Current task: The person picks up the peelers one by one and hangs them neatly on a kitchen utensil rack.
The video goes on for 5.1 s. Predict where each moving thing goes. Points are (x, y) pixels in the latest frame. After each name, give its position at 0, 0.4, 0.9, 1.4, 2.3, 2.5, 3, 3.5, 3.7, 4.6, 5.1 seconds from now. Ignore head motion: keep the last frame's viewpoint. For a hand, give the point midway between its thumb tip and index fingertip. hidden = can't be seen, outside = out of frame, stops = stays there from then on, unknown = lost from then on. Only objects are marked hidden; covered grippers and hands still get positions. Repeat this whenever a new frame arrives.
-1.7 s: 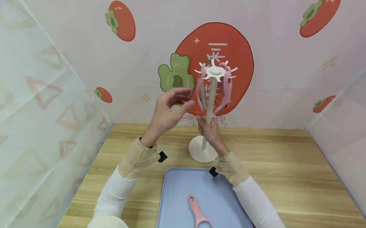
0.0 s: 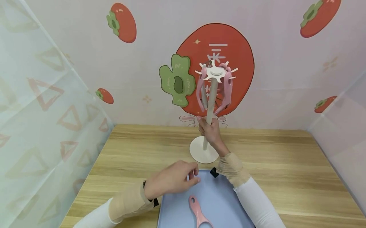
pink peeler: (199, 215) (199, 215) (200, 217) (200, 215) (203, 211) (202, 210) (195, 207) hidden hidden (194, 205) (194, 189)
left hand: (196, 181) (196, 206) (198, 213) (198, 211) (201, 207) (202, 207) (202, 208) (202, 207) (205, 205) (193, 207) (194, 193)

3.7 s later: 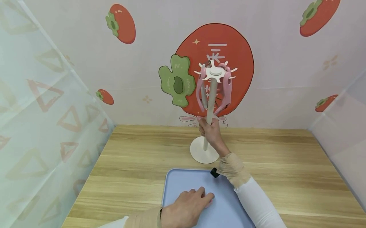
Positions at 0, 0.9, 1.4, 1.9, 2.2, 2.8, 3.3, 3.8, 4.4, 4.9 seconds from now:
pink peeler: hidden (194, 206) (194, 190) (191, 174) (191, 165) (191, 141) (193, 122) (194, 107) (198, 98) (200, 96)
left hand: (206, 206) (193, 207) (195, 193) (194, 175) (193, 167) (193, 142) (193, 122) (194, 107) (197, 98) (200, 97)

